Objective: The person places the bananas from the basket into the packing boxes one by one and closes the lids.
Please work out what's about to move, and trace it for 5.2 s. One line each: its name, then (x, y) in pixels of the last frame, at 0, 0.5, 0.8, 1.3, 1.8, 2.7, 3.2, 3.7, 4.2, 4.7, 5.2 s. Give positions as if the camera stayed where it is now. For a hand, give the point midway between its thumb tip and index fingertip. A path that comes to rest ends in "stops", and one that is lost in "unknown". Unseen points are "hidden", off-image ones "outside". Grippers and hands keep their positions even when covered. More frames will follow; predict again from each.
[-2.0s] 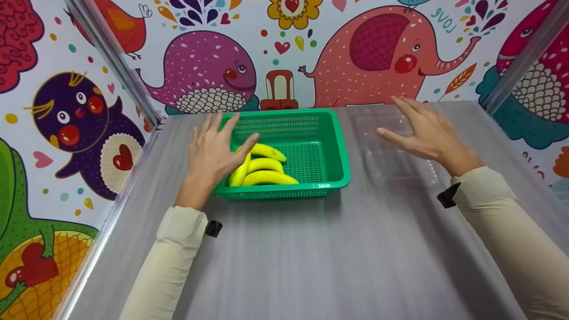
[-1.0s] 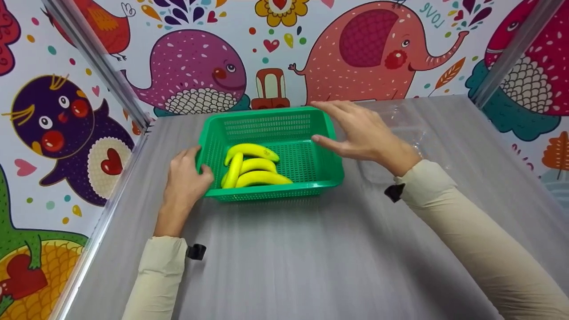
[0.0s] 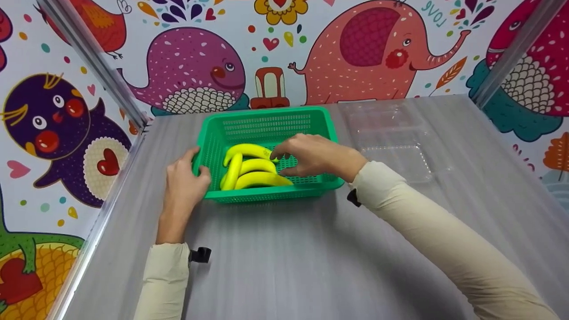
yellow banana: (263, 179) (263, 179) (263, 179) (263, 179) (261, 178) (262, 179) (263, 172) (267, 162) (282, 149) (301, 142) (311, 143)
right hand: (274, 173) (262, 174) (260, 176) (260, 180) (254, 184) (259, 185) (263, 178) (262, 171) (279, 157) (296, 150) (307, 151)

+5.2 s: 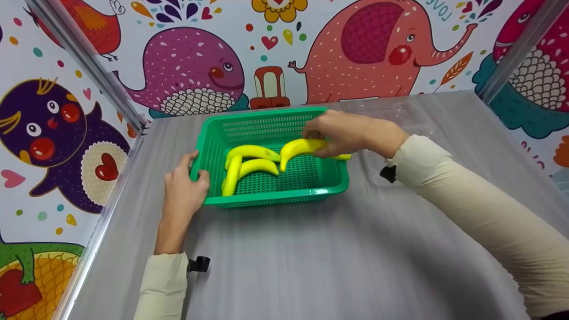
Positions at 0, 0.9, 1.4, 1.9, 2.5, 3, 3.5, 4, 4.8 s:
yellow banana: (313, 146) (340, 140) (366, 137) (390, 135) (399, 137) (399, 142) (396, 145) stops
right hand: (309, 154) (342, 149) (364, 146) (388, 144) (396, 144) (396, 150) (394, 152) (394, 154) (376, 141)

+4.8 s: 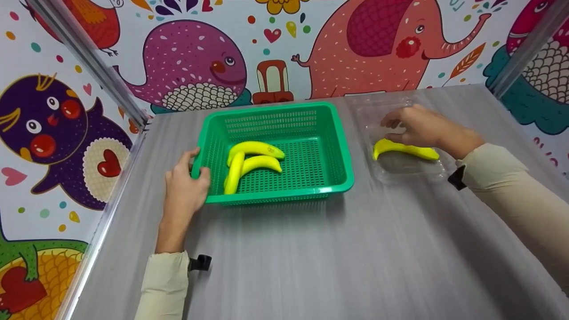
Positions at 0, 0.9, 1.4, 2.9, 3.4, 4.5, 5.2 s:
yellow banana: (235, 172) (235, 172) (235, 172) (235, 172) (234, 171) (237, 162) (255, 144)
right hand: (382, 138) (319, 134) (286, 146) (239, 165) (231, 176) (239, 166) (257, 149)

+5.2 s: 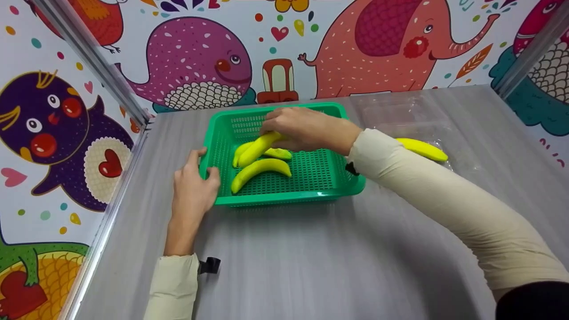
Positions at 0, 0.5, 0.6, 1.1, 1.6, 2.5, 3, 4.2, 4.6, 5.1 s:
yellow banana: (263, 144) (282, 141) (287, 142) (309, 137) (330, 139) (383, 136) (402, 138) (417, 152) (416, 157) (415, 160)
right hand: (266, 149) (285, 147) (290, 147) (312, 143) (336, 144) (384, 142) (403, 143) (418, 156) (417, 161) (416, 164)

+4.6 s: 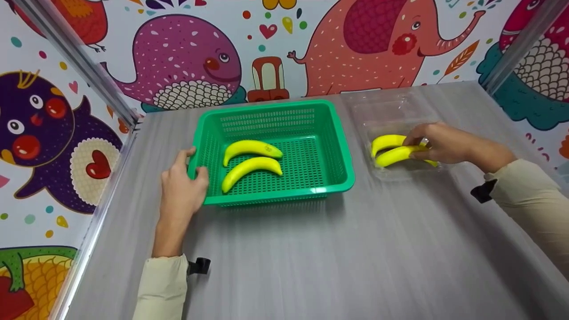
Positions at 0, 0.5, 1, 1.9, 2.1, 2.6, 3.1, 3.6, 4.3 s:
right hand: (406, 157) (405, 160) (404, 160) (388, 148) (379, 140) (353, 129) (325, 131) (290, 137) (267, 152)

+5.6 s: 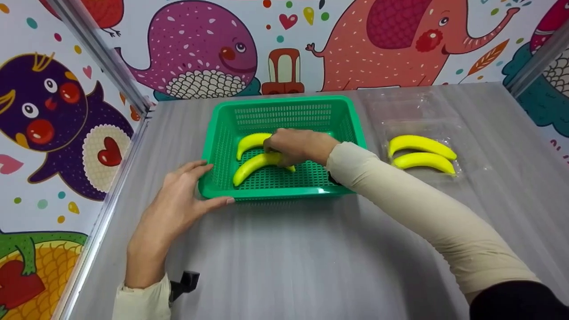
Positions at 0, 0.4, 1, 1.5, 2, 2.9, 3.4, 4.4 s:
yellow banana: (261, 161) (266, 157) (293, 128) (382, 115) (422, 123) (431, 135) (428, 134) (426, 136)
left hand: (222, 186) (221, 195) stops
right hand: (272, 165) (272, 160) (305, 133) (394, 126) (434, 133) (443, 144) (440, 141) (442, 136)

